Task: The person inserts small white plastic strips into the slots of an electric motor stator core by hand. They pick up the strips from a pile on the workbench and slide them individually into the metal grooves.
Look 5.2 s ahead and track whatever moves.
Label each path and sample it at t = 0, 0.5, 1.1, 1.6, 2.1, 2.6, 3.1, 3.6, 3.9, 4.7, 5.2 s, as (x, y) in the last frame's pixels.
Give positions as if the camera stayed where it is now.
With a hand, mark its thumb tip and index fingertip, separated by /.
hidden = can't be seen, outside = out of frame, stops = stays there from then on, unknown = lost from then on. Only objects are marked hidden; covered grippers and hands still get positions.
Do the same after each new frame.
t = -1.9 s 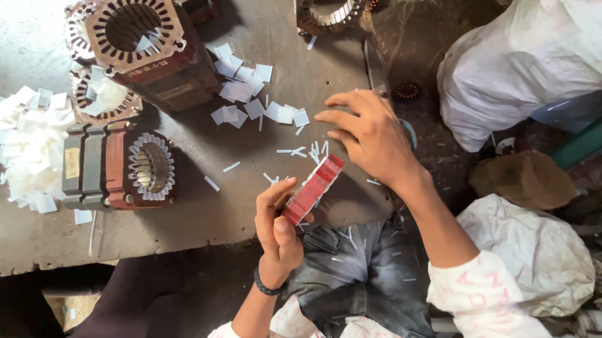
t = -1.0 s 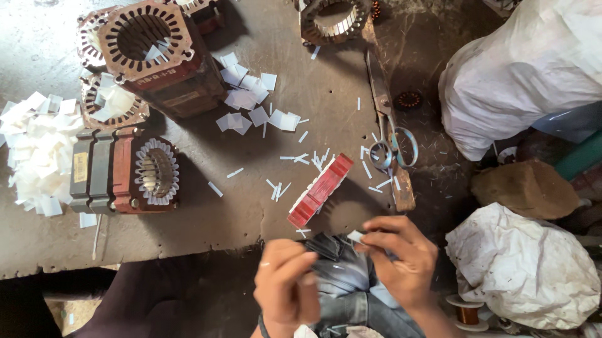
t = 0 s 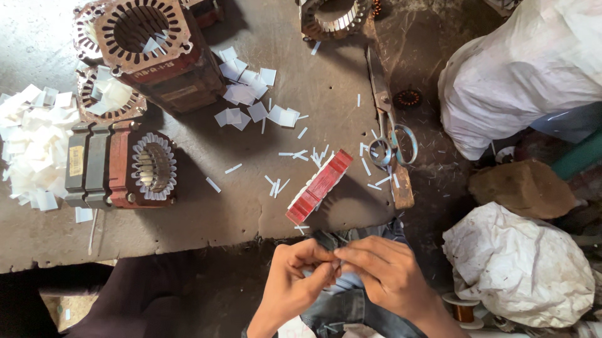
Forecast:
red stator core: (319, 187) (319, 187) (314, 179) (321, 163) (319, 161) (310, 162) (296, 199) (314, 183) (308, 181) stops
white plastic strip: (337, 260) (351, 240) (341, 207) hidden hidden hidden hidden hidden hidden hidden hidden
white plastic strip: hidden hidden hidden hidden hidden hidden hidden hidden hidden (338, 163) (335, 228)
left hand: (334, 263)/(335, 267) (287, 233)/(289, 226) (316, 204)/(301, 191) (331, 172)/(311, 151) (326, 168)/(306, 141) (310, 173)/(302, 145) (281, 207)/(284, 206) (265, 193)/(291, 183) (253, 160)/(251, 167) (209, 189)/(220, 191) (333, 239)/(324, 225)
right hand: (345, 260)/(336, 247) (352, 235)/(354, 225) (345, 205)/(351, 199) (333, 185)/(336, 179) (334, 180)/(336, 173) (323, 166)/(350, 155) (332, 136)/(333, 122) (338, 143)/(339, 134) (329, 122)/(320, 115) (341, 196)/(340, 170) (341, 227)/(342, 213)

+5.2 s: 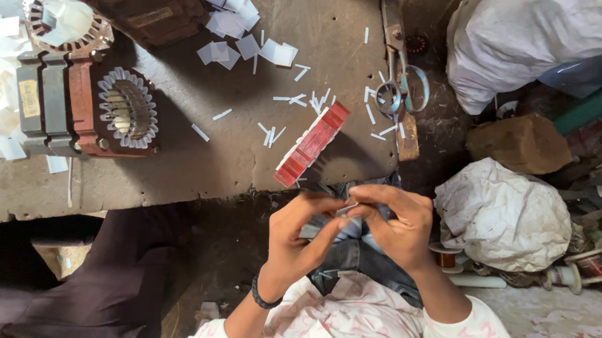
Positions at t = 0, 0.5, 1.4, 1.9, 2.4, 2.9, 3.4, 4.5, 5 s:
red stator core: (312, 144) (312, 144) (318, 131) (322, 128) (321, 130) (327, 146) (270, 133) (143, 106) (143, 106)
white plastic strip: (347, 207) (345, 219) (345, 173) hidden hidden hidden hidden hidden hidden
left hand: (345, 220)/(336, 205) (340, 225)/(340, 218) (325, 156)/(288, 163) (340, 133)/(295, 161) (339, 141)/(295, 156) (295, 172)/(297, 111) (188, 250)/(221, 207) (251, 220)/(273, 216) (286, 155)/(296, 157)
right hand: (352, 204)/(354, 190) (364, 214)/(353, 212) (354, 173)/(359, 167) (329, 139)/(333, 131) (324, 130)/(344, 118) (324, 207)/(325, 165) (267, 138)/(256, 139) (238, 101)/(227, 101) unknown

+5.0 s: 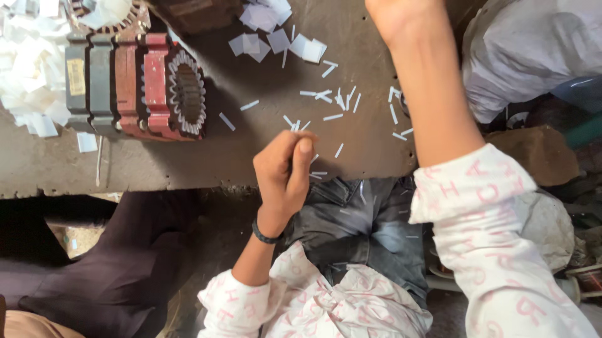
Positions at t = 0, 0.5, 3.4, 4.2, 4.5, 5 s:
dark rusty stator core: hidden (387, 22) (303, 142) (303, 133) (296, 137) (296, 137)
white plastic strip: hidden hidden (372, 67) (374, 75) (385, 99) (359, 190)
left hand: (302, 139)/(310, 144) (265, 134)/(290, 115) (283, 161)/(287, 154) (286, 147)/(290, 144) (289, 212)/(268, 187) (353, 196)/(352, 187)

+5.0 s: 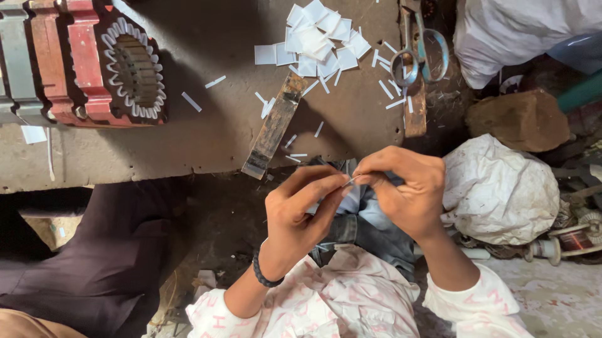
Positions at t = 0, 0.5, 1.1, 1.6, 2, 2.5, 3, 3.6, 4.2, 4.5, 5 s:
dark rusty stator core: (275, 126) (275, 126) (283, 109) (303, 126) (294, 131) (294, 131) (294, 131) (294, 131) (297, 130) (295, 128) (298, 133)
white plastic strip: (350, 181) (329, 193) (341, 158) (333, 150) (332, 186) (339, 198) (326, 192) (306, 136) (311, 135) hidden hidden
left hand: (343, 188)/(342, 179) (322, 198)/(329, 192) (263, 149)/(275, 139) (275, 159)/(293, 142) (298, 214)/(288, 199) (329, 205)/(334, 198) (320, 196)/(326, 195) (256, 190)/(261, 136) (269, 181)/(275, 117) (266, 182)/(269, 112) (218, 205)/(231, 143)
right hand: (364, 172)/(364, 170) (340, 194)/(333, 181) (345, 159)/(352, 148) (340, 148)/(345, 137) (341, 176)/(340, 169) (357, 191)/(345, 190) (345, 187)/(334, 183) (311, 137)/(314, 132) (312, 138)/(320, 127) (303, 127)/(330, 110) (353, 97)/(362, 75)

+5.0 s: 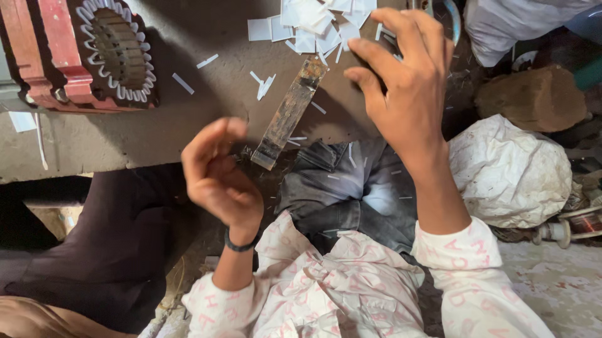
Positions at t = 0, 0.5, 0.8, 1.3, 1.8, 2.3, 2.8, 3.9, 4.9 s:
dark rusty stator core: (290, 113) (290, 113) (290, 113) (290, 113) (290, 113) (290, 111) (286, 125) (294, 105) (289, 117)
white plastic strip: hidden (343, 166) (349, 177) (334, 188) (327, 143) (310, 135) hidden hidden hidden
white plastic strip: hidden (361, 21) (361, 21) (361, 21) (361, 21) (361, 21) (361, 21) (361, 21) (360, 188)
left hand: (208, 192)/(223, 129) (335, 190)/(327, 172) (343, 185)/(340, 176) (325, 186)/(328, 185) (308, 106)/(295, 64) (297, 109)/(309, 75) (296, 127)/(306, 91) (301, 101)/(319, 70) (349, 196)/(352, 184)
right hand: (349, 78)/(358, 54) (350, 163)/(357, 160) (354, 169)/(362, 166) (349, 182)/(336, 172) (334, 142)/(339, 131) (318, 135)/(323, 130) (302, 130)/(307, 119) (348, 67)/(366, 27) (369, 180)/(372, 177)

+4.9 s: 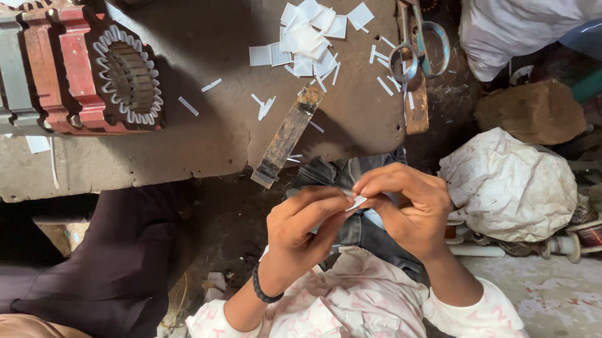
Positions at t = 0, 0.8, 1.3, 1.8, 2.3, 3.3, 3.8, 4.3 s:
dark rusty stator core: (288, 135) (288, 135) (288, 135) (301, 106) (305, 104) (296, 103) (289, 127) (289, 136)
white plastic strip: (356, 202) (327, 198) (308, 137) (312, 125) (313, 123) hidden hidden hidden
white plastic strip: (360, 16) (360, 16) (360, 16) (360, 16) (360, 16) hidden hidden (353, 161)
left hand: (347, 210)/(348, 198) (318, 199)/(325, 196) (252, 200)/(251, 152) (296, 152)/(287, 112) (294, 150)/(292, 98) (282, 148)/(283, 94) (263, 185)/(274, 96) (295, 211)/(291, 200)
right hand: (366, 193)/(369, 191) (340, 197)/(331, 186) (320, 134)/(324, 127) (315, 117)/(319, 107) (312, 109)/(316, 102) (296, 90)/(322, 74) unknown

